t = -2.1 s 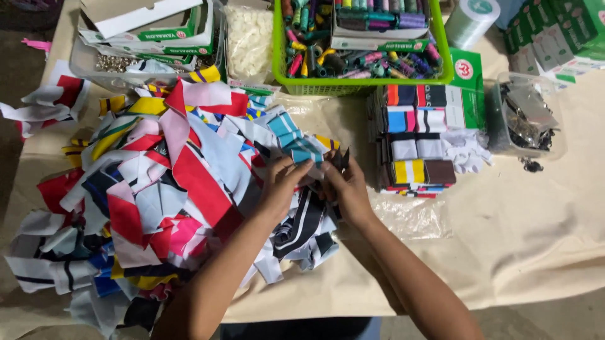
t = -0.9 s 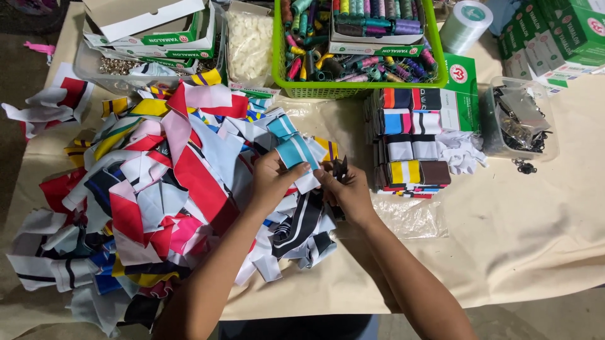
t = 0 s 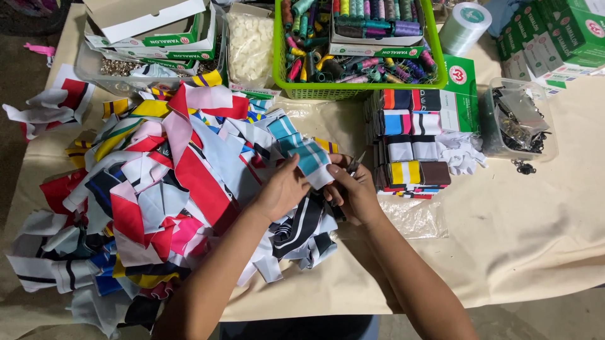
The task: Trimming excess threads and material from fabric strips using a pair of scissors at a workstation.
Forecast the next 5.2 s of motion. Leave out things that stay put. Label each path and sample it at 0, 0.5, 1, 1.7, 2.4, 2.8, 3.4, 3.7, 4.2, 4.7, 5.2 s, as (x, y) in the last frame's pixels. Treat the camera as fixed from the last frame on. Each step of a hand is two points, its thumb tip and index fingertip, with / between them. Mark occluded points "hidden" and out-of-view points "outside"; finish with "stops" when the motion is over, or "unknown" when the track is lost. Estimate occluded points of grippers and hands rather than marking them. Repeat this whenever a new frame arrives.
teal and white striped fabric strip: (302, 153) (300, 150) (295, 150) (299, 151) (279, 137) (278, 140) (281, 141) (285, 143) stops
black thread snips: (354, 165) (356, 164) (337, 171) (343, 170) (330, 170) (318, 172) stops
left hand: (303, 152)/(310, 155) (312, 154)/(320, 145) (307, 162)/(307, 149) (306, 151)/(305, 148) (288, 149)/(282, 135) (296, 156)/(285, 138) (300, 159)/(287, 139) (304, 161)/(292, 143) stops
right hand: (330, 168)/(327, 159) (332, 163)/(329, 151) (313, 176)/(316, 177) (318, 172)/(317, 164) (340, 160)/(315, 162) (323, 169)/(307, 172) (322, 169)/(307, 179) (321, 169)/(307, 181) (320, 169)/(309, 181) (319, 168)/(306, 174) (322, 168)/(310, 178)

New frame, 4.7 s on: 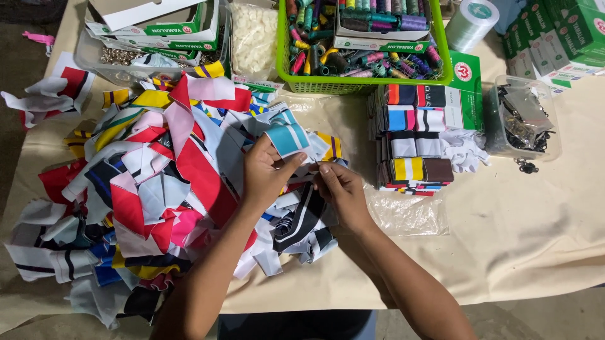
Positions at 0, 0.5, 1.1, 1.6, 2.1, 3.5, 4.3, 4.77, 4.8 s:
teal and white striped fabric strip: (287, 137) (290, 138) (291, 139) (295, 140) (296, 142) (301, 145) (303, 146) stops
left hand: (305, 155)/(294, 137) (308, 156)/(297, 138) (311, 158)/(299, 138) (314, 159)/(303, 140) (313, 161)/(303, 141) (317, 165)/(308, 145) (322, 167)/(311, 147) stops
right hand: (322, 163)/(308, 169) (325, 163)/(313, 173) (327, 162)/(314, 175) (328, 163)/(314, 176) (328, 163)/(315, 177) (328, 158)/(325, 187) stops

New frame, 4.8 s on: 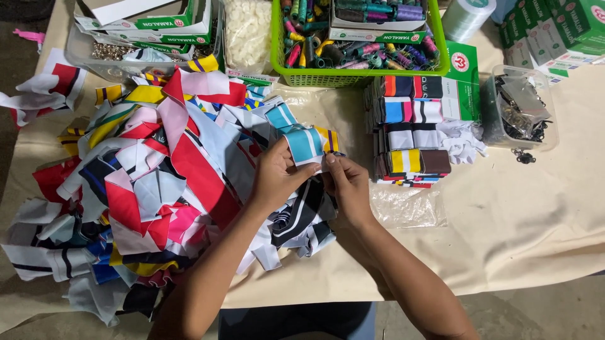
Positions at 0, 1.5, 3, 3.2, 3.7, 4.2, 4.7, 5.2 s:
teal and white striped fabric strip: (302, 142) (302, 154) (301, 149) (302, 148) (305, 145) (288, 132) (290, 134) (304, 143)
black thread snips: (326, 161) (344, 163) (341, 160) (341, 160) (342, 149) (326, 160) (321, 165) (328, 165)
left hand: (320, 163)/(310, 143) (310, 165)/(317, 165) (316, 156)/(312, 174) (315, 153)/(315, 166) (315, 151)/(315, 146) (301, 147)/(293, 130) (306, 151)/(297, 129) (316, 162)/(312, 142)
right hand: (329, 152)/(323, 178) (319, 163)/(321, 170) (321, 159)/(326, 174) (322, 158)/(325, 172) (338, 152)/(329, 151) (332, 158)/(321, 157) (326, 165)/(317, 161) (332, 164)/(324, 165)

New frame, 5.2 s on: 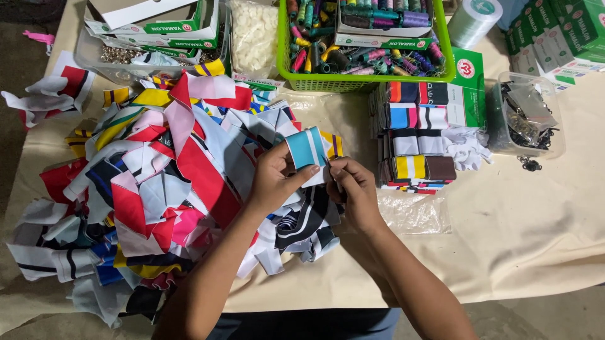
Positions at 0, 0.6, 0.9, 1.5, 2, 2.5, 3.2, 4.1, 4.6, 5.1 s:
teal and white striped fabric strip: (306, 149) (308, 150) (307, 150) (305, 148) (310, 153) (311, 152) (316, 152) (315, 158) (284, 140) (285, 137)
black thread snips: (330, 171) (331, 172) (333, 173) (331, 170) (335, 170) (336, 171) (361, 165) (345, 170) (327, 162) (321, 166)
left hand: (318, 168)/(314, 148) (320, 168)/(314, 145) (321, 169)/(315, 144) (319, 166)/(313, 146) (324, 169)/(319, 143) (326, 173)/(320, 146) (326, 174)/(325, 159) (321, 157)/(320, 182) (290, 137)/(295, 125) (305, 144)/(303, 137)
right hand: (334, 170)/(326, 171) (333, 168)/(325, 170) (333, 169)/(327, 171) (334, 165)/(326, 169) (334, 163)/(331, 172) (334, 164)/(332, 175) (338, 162)/(338, 147) (321, 172)/(324, 180) (328, 173)/(313, 159) (323, 165)/(319, 189)

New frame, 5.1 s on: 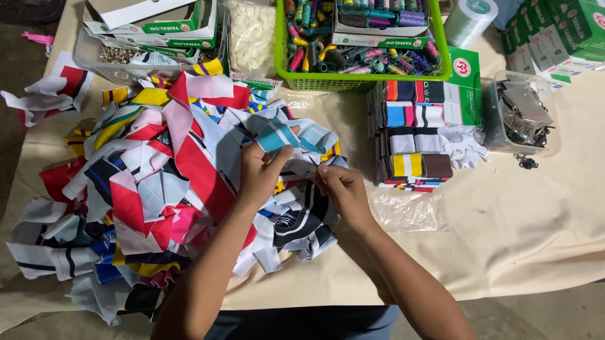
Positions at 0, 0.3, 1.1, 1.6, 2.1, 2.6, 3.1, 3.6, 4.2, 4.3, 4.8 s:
teal and white striped fabric strip: (280, 137) (287, 143) (299, 150) (301, 152) stops
black thread snips: (317, 166) (317, 168) (324, 168) (325, 169) stops
left hand: (300, 144)/(298, 137) (306, 149)/(304, 139) (321, 166)/(316, 156) (321, 170)/(319, 147) (325, 170)/(320, 161) (327, 169)/(321, 161) (328, 170)/(325, 163) (327, 171)/(322, 164) (325, 170)/(319, 161) (325, 170)/(318, 160) (327, 170)/(324, 163)
right hand: (318, 165)/(315, 189) (318, 165)/(315, 188) (325, 161)/(322, 187) (326, 162)/(326, 186) (326, 161)/(329, 189) (327, 162)/(332, 188) stops

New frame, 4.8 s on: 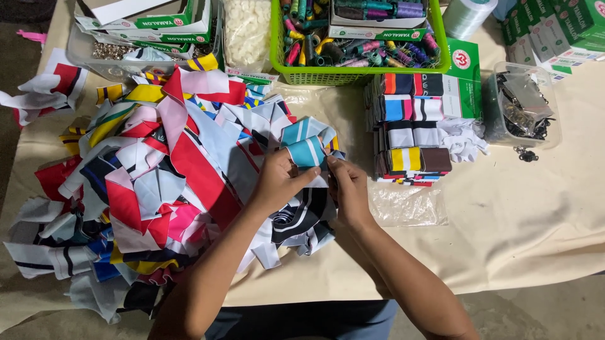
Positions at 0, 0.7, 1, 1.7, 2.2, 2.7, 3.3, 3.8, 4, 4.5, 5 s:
teal and white striped fabric strip: (304, 148) (303, 146) (305, 147) (294, 142) (302, 156) (286, 149) (294, 149) (304, 145) (301, 139) (306, 149) (304, 151)
black thread snips: (329, 162) (338, 160) (366, 152) (339, 169) (338, 167) (337, 165) (482, 131) (352, 161) (351, 162) (348, 153) (348, 154)
left hand: (327, 164)/(323, 157) (324, 161)/(321, 152) (326, 168)/(322, 153) (296, 147)/(290, 120) (306, 147)/(328, 166) (286, 134)/(289, 136) (294, 142)/(296, 144) (316, 166)/(312, 147) (318, 172)/(305, 132) (312, 145)/(323, 143) (305, 146)/(309, 135)
right hand: (328, 154)/(334, 182) (341, 149)/(330, 174) (355, 147)/(350, 148) (317, 171)/(321, 180) (316, 166)/(319, 176) (318, 166)/(318, 179) (470, 114)/(472, 110) (336, 160)/(341, 139) (328, 159)/(327, 157) (321, 156)/(320, 155) (321, 158)/(316, 156)

